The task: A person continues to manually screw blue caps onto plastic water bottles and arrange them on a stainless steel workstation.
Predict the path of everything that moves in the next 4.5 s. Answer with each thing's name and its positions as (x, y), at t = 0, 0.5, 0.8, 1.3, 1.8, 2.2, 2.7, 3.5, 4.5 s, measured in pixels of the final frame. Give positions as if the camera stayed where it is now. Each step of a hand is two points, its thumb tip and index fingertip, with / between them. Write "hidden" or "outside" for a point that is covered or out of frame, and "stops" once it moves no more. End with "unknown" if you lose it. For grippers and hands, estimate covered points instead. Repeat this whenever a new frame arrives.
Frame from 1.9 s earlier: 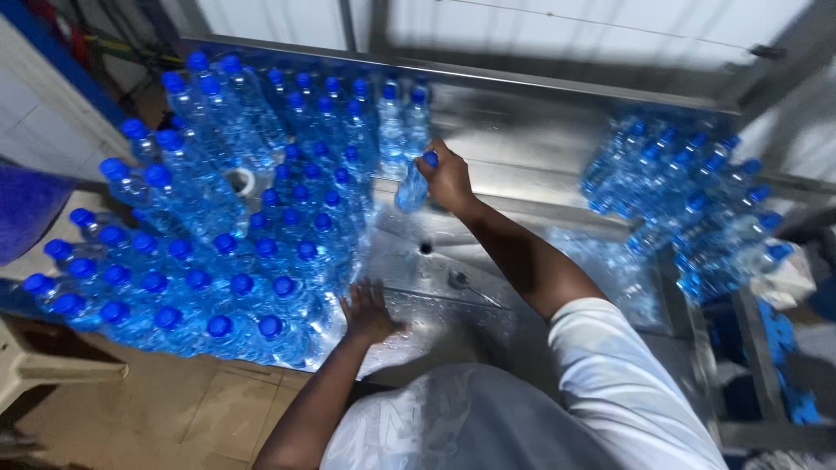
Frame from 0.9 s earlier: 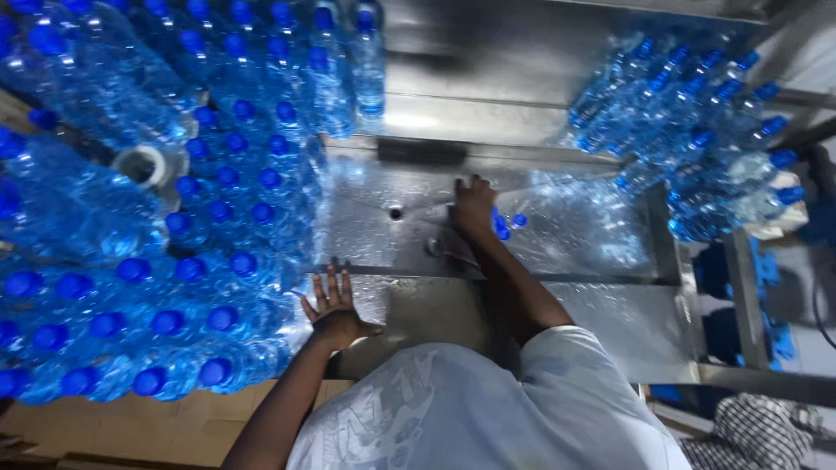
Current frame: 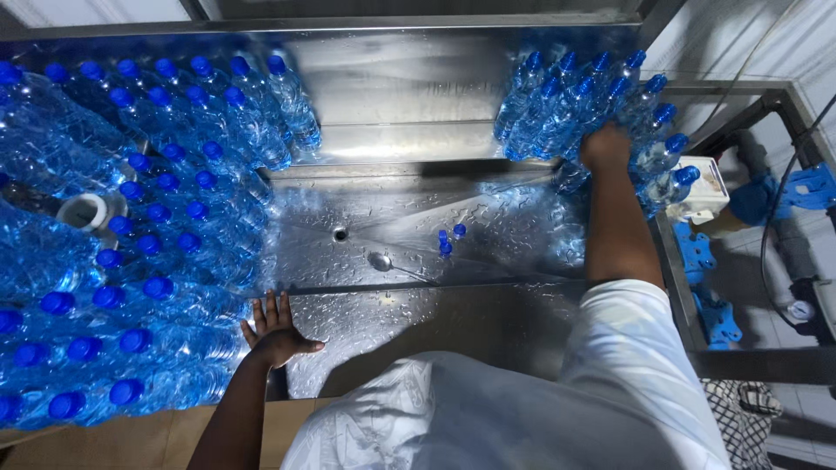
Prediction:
clear water bottle with blue cap: (577, 170) (419, 254) (388, 287) (368, 279) (364, 256) (368, 240) (295, 140) (295, 130) (295, 130)
clear water bottle with blue cap: (664, 193) (664, 193) (664, 193) (664, 193) (664, 193) (664, 193) (664, 193) (664, 193) (660, 221)
left hand: (333, 349)/(285, 288) (328, 254)/(360, 263) (338, 278)/(355, 278) (316, 283)/(321, 286) (299, 278)/(310, 276) (337, 331)/(343, 318) (339, 324)/(301, 284) (340, 332)/(309, 289) (344, 328)/(306, 278)
right hand: (582, 133)/(606, 126) (476, 225)/(467, 219) (420, 255)/(415, 260) (415, 239)/(417, 241) (433, 224)/(437, 250) (380, 285)/(385, 244) (276, 172)/(294, 131) (408, 220)/(420, 197) (669, 171)/(677, 165)

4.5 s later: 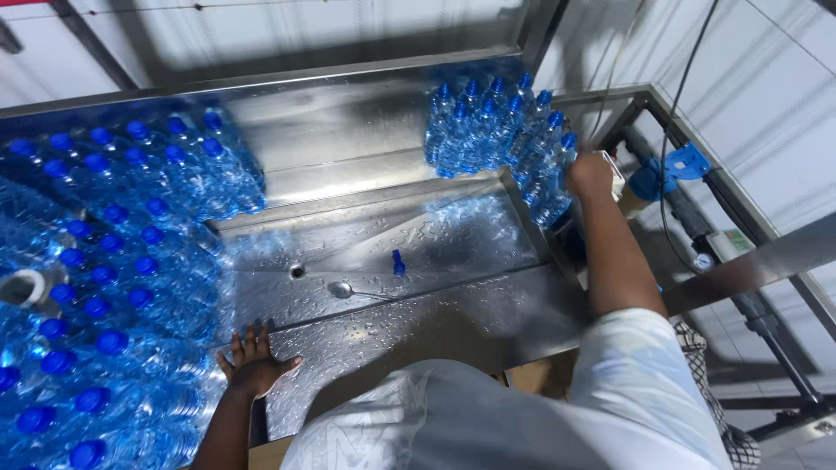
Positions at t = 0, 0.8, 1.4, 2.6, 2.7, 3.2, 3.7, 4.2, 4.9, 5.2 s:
clear water bottle with blue cap: (572, 202) (324, 309) (319, 323) (243, 255) (233, 241) (213, 232) stops
clear water bottle with blue cap: hidden (450, 145) (450, 145) (450, 145) (450, 145) (450, 145) (450, 145) (452, 139) (408, 226) (359, 313)
blue bottle cap: (396, 256) (396, 256) (396, 256) (396, 256) (396, 256) (396, 256) (430, 260) hidden hidden hidden
left hand: (313, 360)/(267, 319) (261, 309)/(293, 324) (263, 328)/(272, 338) (286, 356)/(245, 318) (282, 359)/(241, 325) (293, 351)/(257, 317) (355, 329)/(329, 294) (352, 331)/(324, 291) (326, 292)/(327, 291) (302, 302)/(321, 314)
right hand: (566, 159)/(571, 154) (368, 287)/(361, 270) (351, 275)/(343, 276) (194, 255)/(210, 233) (181, 232)/(195, 212) (333, 235)/(341, 212) (422, 255)/(424, 260) (447, 106)/(452, 96) (415, 200)/(412, 195) (386, 282)/(379, 288)

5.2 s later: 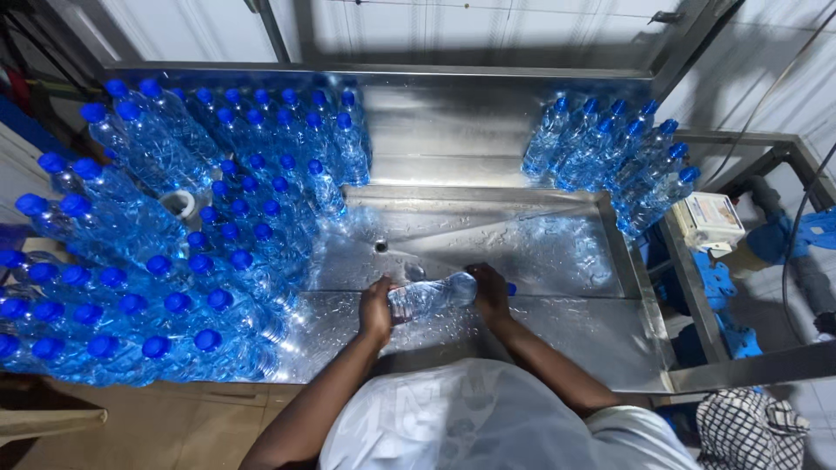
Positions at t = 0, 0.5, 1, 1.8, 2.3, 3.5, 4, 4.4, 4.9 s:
clear water bottle with blue cap: (432, 295) (402, 294) (388, 278) (350, 216) (352, 193) stops
clear water bottle with blue cap: (545, 137) (545, 137) (545, 137) (545, 137) (545, 137) (524, 166) (426, 288) (424, 303) (425, 307)
left hand: (388, 270)/(401, 285) (361, 292)/(365, 293) (338, 289)/(342, 294) (359, 327)/(344, 283) (367, 316)/(348, 286) (423, 305)/(415, 263) (453, 300)/(432, 262) (449, 310)/(432, 279) (453, 318)/(441, 293)
right hand: (466, 271)/(458, 276) (434, 269)/(436, 270) (440, 240)/(444, 270) (330, 195)/(335, 179) (420, 231)/(422, 202) (526, 150)/(522, 142) (410, 265)/(414, 257) (381, 278)/(382, 275) (391, 284)/(384, 279)

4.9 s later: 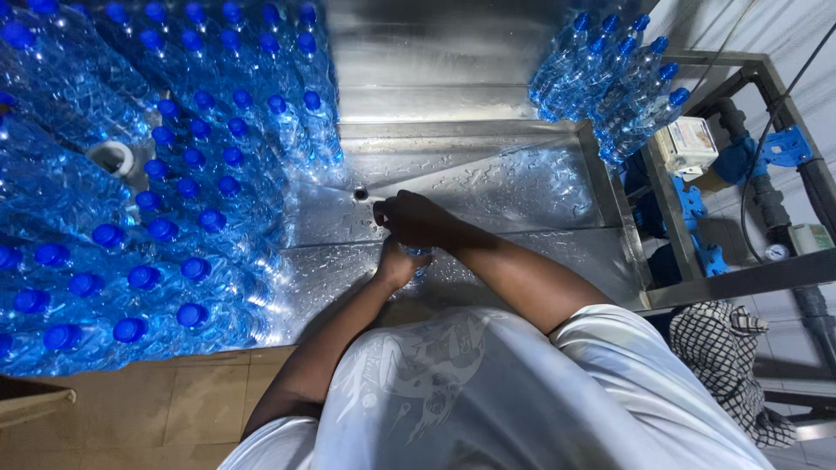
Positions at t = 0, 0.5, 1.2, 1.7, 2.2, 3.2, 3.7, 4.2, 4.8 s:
clear water bottle with blue cap: (415, 251) (415, 246) (418, 257) (425, 236) (419, 241) (412, 220) (347, 191) (289, 163) hidden
blue bottle cap: hidden (405, 192) (447, 216) (468, 229) hidden hidden (353, 155) (269, 130) hidden
left hand: (448, 259)/(433, 235) (444, 259)/(430, 238) (399, 245)/(400, 222) (394, 229)/(398, 231) (386, 226)/(384, 230) (376, 221)/(381, 236) (355, 245)/(328, 215) (164, 378)/(114, 354) outside
right hand: (381, 230)/(373, 225) (375, 197)/(369, 199) (427, 242)/(424, 230) (459, 218)/(451, 206) (462, 211)/(456, 208) (455, 196)/(459, 208) (332, 167)/(340, 158) (253, 137)/(261, 113) outside

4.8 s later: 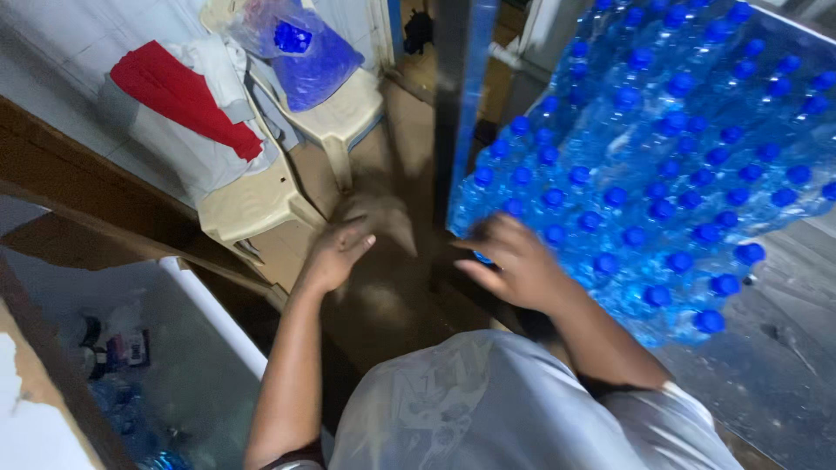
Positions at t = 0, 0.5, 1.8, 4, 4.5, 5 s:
handful of blue bottle caps: hidden hidden (305, 61) (259, 212) outside outside
left hand: (377, 241)/(368, 221) (302, 189)/(314, 188) (306, 54)/(311, 59) (255, 212)/(233, 214) outside outside
right hand: (467, 266)/(467, 248) (251, 137)/(264, 128) (291, 62)/(298, 51) (375, 320)/(434, 288) outside outside

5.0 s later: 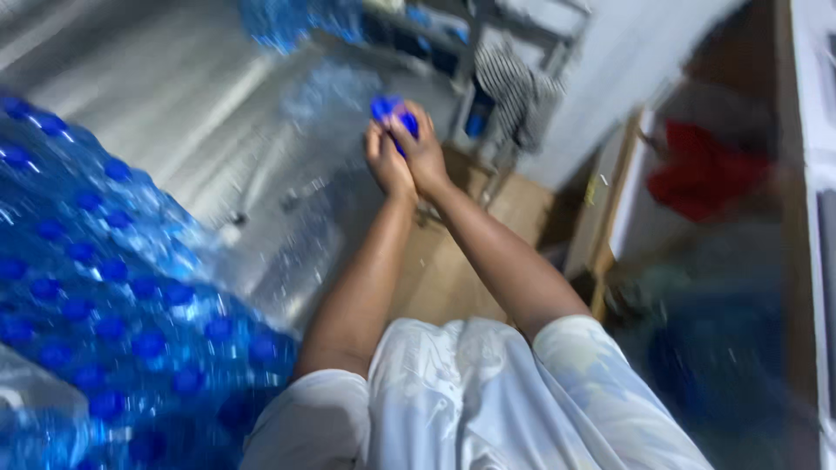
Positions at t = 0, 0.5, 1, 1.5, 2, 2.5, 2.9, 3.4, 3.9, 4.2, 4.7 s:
clear water bottle with blue cap: hidden outside outside outside (336, 9) (350, 45) (326, 193) (306, 221) (300, 217) (282, 222) (197, 268)
handful of blue bottle caps: (393, 120) (341, 98) (352, 94) stops
left hand: (379, 98)/(383, 91) (330, 85)/(328, 86) (349, 110)/(339, 114) (350, 118)/(335, 125) (339, 136)/(324, 141) (320, 165)/(311, 166) (294, 207)/(303, 211) (271, 256)/(291, 261) (277, 255)/(281, 257) (311, 236)/(258, 249) (319, 244)/(263, 258)
right hand: (378, 99)/(387, 83) (321, 70)/(320, 75) (350, 69)/(329, 57) (338, 43)/(336, 52) outside (344, 16)/(340, 7) (331, 152)/(317, 157) (310, 158)/(307, 166) (296, 152)/(312, 165) (260, 163)/(285, 172) (158, 272)/(130, 252)

